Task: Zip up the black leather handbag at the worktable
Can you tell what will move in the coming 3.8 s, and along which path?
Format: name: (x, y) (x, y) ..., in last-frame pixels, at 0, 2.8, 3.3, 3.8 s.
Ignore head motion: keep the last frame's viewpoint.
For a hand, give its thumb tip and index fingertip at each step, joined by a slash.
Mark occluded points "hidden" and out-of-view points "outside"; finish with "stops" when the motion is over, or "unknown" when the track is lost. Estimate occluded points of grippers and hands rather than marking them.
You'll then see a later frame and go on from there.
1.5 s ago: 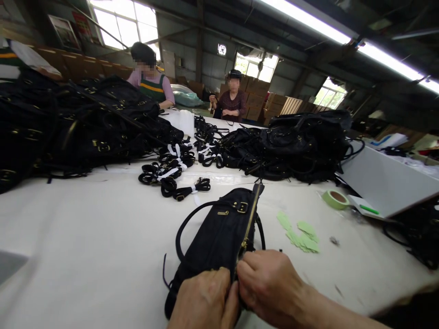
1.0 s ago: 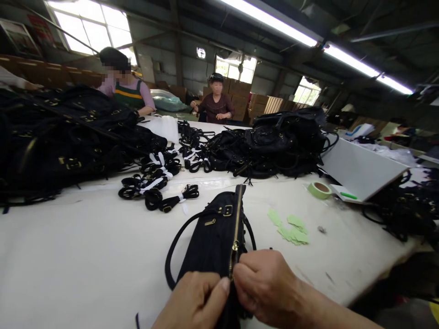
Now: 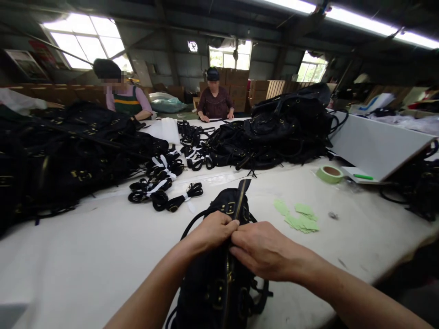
black leather handbag: (221, 270) (215, 260) (208, 251) (209, 271)
right hand: (234, 251)/(242, 256) (232, 272)/(234, 253) (222, 290)/(210, 268) (195, 253)/(187, 248)

